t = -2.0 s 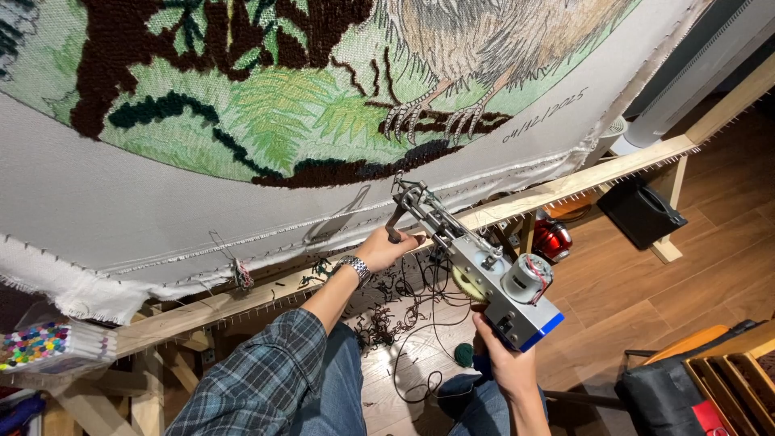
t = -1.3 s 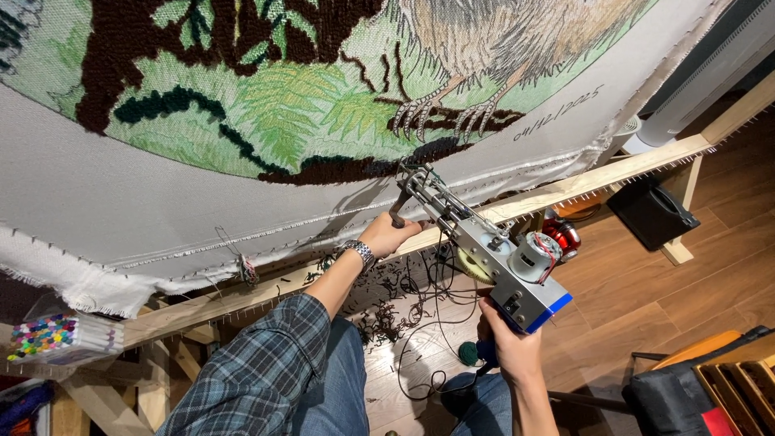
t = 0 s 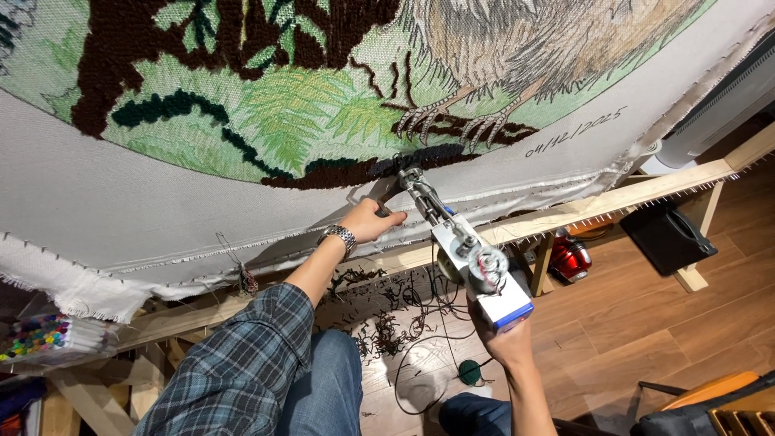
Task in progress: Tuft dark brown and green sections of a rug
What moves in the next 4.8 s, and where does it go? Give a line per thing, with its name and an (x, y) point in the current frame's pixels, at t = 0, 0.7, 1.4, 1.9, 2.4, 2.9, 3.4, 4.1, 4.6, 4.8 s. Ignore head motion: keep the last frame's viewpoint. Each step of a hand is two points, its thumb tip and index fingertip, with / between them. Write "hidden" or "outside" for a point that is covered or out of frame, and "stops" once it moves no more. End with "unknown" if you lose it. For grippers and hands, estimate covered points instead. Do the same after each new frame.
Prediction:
silver and blue tufting gun: (469, 252) (485, 244) (489, 246) (544, 286) (535, 285) (503, 259) (499, 256) (469, 245) (482, 240) (484, 240)
left hand: (407, 216)/(385, 228) (405, 213)/(383, 224) (407, 215)/(385, 225) (428, 254)/(428, 234) (400, 166)/(396, 198) (396, 165)/(392, 195) (395, 164)/(390, 192) (434, 238)/(421, 224) (392, 218)/(385, 235) (394, 216)/(383, 235)
right hand: (475, 316)/(483, 285) (476, 296)/(489, 289) (480, 299)/(486, 292) (539, 345)/(532, 327) (529, 346)/(530, 342) (497, 317)/(506, 311) (495, 316)/(506, 304) (471, 307)/(482, 286) (483, 298)/(491, 287) (483, 297)/(489, 296)

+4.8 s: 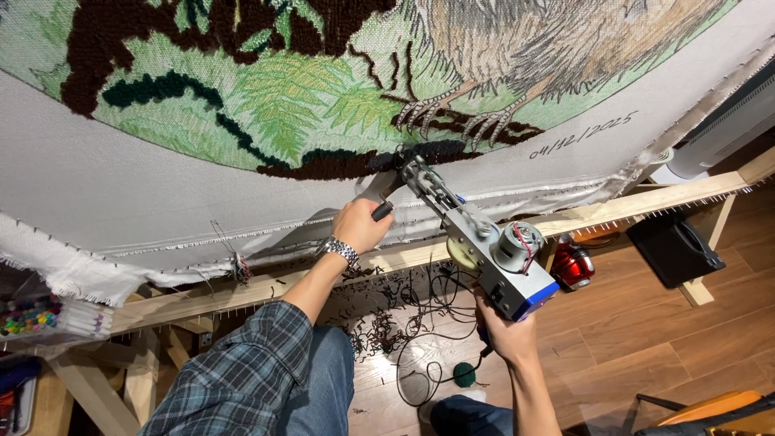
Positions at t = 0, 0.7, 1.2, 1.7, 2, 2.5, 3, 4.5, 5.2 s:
silver and blue tufting gun: (483, 242) (506, 250) (549, 290) (547, 290) (532, 282) (514, 267) (486, 245) (535, 270) (512, 254)
left hand: (393, 213)/(381, 232) (432, 227)/(419, 202) (455, 259)/(468, 251) (452, 267)/(463, 269) (447, 270)/(450, 273) (438, 255)/(438, 263) (422, 215)/(429, 214) (463, 249)/(461, 250) (448, 242)/(443, 238)
right hand: (479, 300)/(485, 300) (495, 307)/(502, 309) (536, 354)/(542, 345) (534, 355)/(544, 374) (522, 348)/(514, 332) (505, 323)/(502, 315) (481, 301)/(495, 280) (527, 334)/(524, 322) (502, 314)/(504, 318)

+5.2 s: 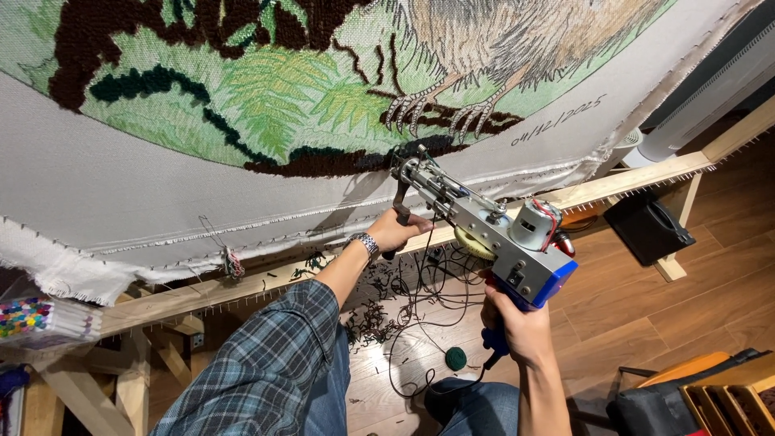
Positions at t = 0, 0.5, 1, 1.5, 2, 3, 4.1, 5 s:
silver and blue tufting gun: (495, 234) (473, 223) (476, 221) (480, 220) (519, 245) (500, 233) (493, 226) (510, 248)
left hand: (434, 226)/(429, 223) (425, 206)/(419, 198) (424, 208)/(418, 196) (424, 207)/(419, 193) (456, 226)/(451, 213) (444, 230)/(444, 226) (433, 216)/(425, 198) (446, 239)/(440, 240)
right hand: (487, 290)/(489, 294) (470, 263)/(475, 287) (473, 262)/(477, 288) (474, 261)/(475, 285) (510, 304)/(518, 305) (495, 292)/(498, 294) (482, 274)/(486, 294) (502, 304)/(497, 290)

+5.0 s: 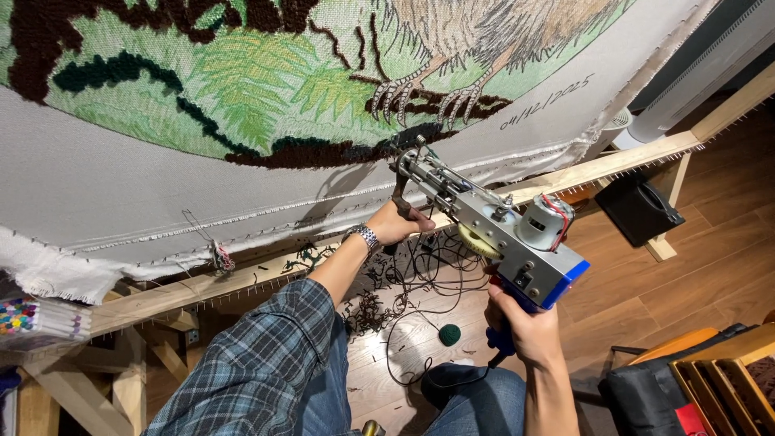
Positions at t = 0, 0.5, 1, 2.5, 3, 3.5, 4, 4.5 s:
silver and blue tufting gun: (499, 233) (486, 219) (447, 221) (488, 223) (526, 247) (390, 262) (334, 259) (317, 279)
left hand: (435, 225)/(430, 227) (429, 218)/(422, 223) (409, 204)/(405, 193) (432, 199)/(429, 209) (441, 219)/(451, 215) (342, 245)/(346, 227) (286, 254)/(290, 239) (272, 286)/(269, 267)
right hand: (491, 288)/(486, 275) (477, 276)/(483, 282) (447, 267)/(454, 269) (478, 281)/(487, 286) (512, 307)/(514, 305) (444, 185)/(434, 175) (398, 119)/(394, 105) (385, 155)/(395, 148)

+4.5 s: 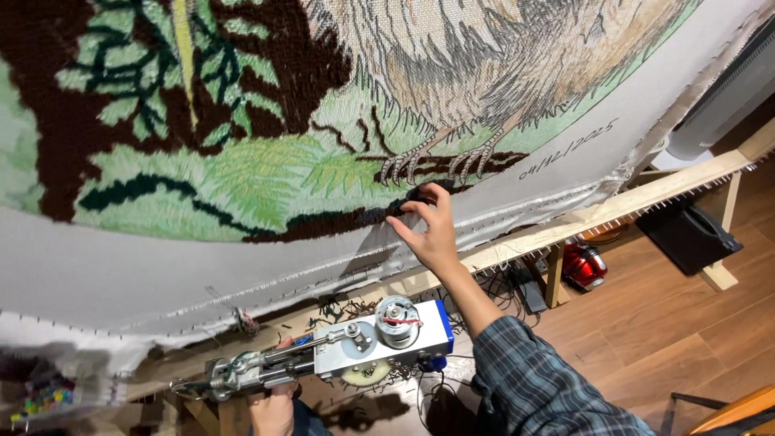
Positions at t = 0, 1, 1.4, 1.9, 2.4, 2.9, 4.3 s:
silver and blue tufting gun: (333, 349) (350, 361) (360, 344) (420, 298) (460, 287) (489, 291) (523, 275)
left hand: (288, 362)/(284, 341) (304, 396)/(305, 427) (320, 398)/(322, 405) (354, 338)/(361, 346) (393, 317)/(391, 340) (414, 313)/(407, 334) (442, 261)/(415, 273)
right hand: (390, 220)/(400, 210) (392, 215)/(397, 213) (407, 238)/(399, 224) (499, 312)/(496, 321) (504, 330)/(504, 319) (529, 343)/(517, 346) (532, 334)/(539, 330)

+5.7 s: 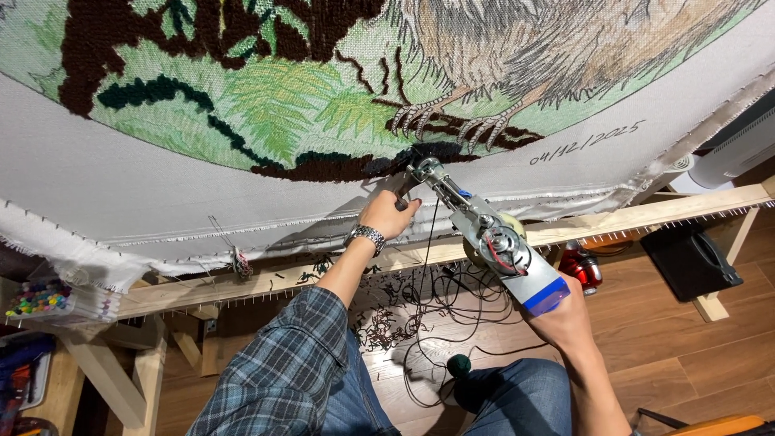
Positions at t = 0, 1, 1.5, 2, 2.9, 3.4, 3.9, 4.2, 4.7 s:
silver and blue tufting gun: (487, 236) (504, 241) (568, 265) (387, 295) (345, 315) stops
left hand: (418, 206)/(410, 223) (445, 215)/(433, 204) (485, 236)/(495, 235) (323, 294)/(328, 290) (295, 307)/(305, 293) (294, 318)/(295, 337) (294, 320)/(291, 347) (298, 321)/(296, 350) (299, 321)/(298, 349)
right hand: (518, 301)/(538, 304) (527, 310)/(538, 298) (569, 331)/(578, 326) (463, 206)/(459, 207) (415, 168)/(419, 171) (424, 187)/(426, 176) (422, 195)/(426, 196) (418, 173)/(422, 170) (419, 179)/(421, 173)

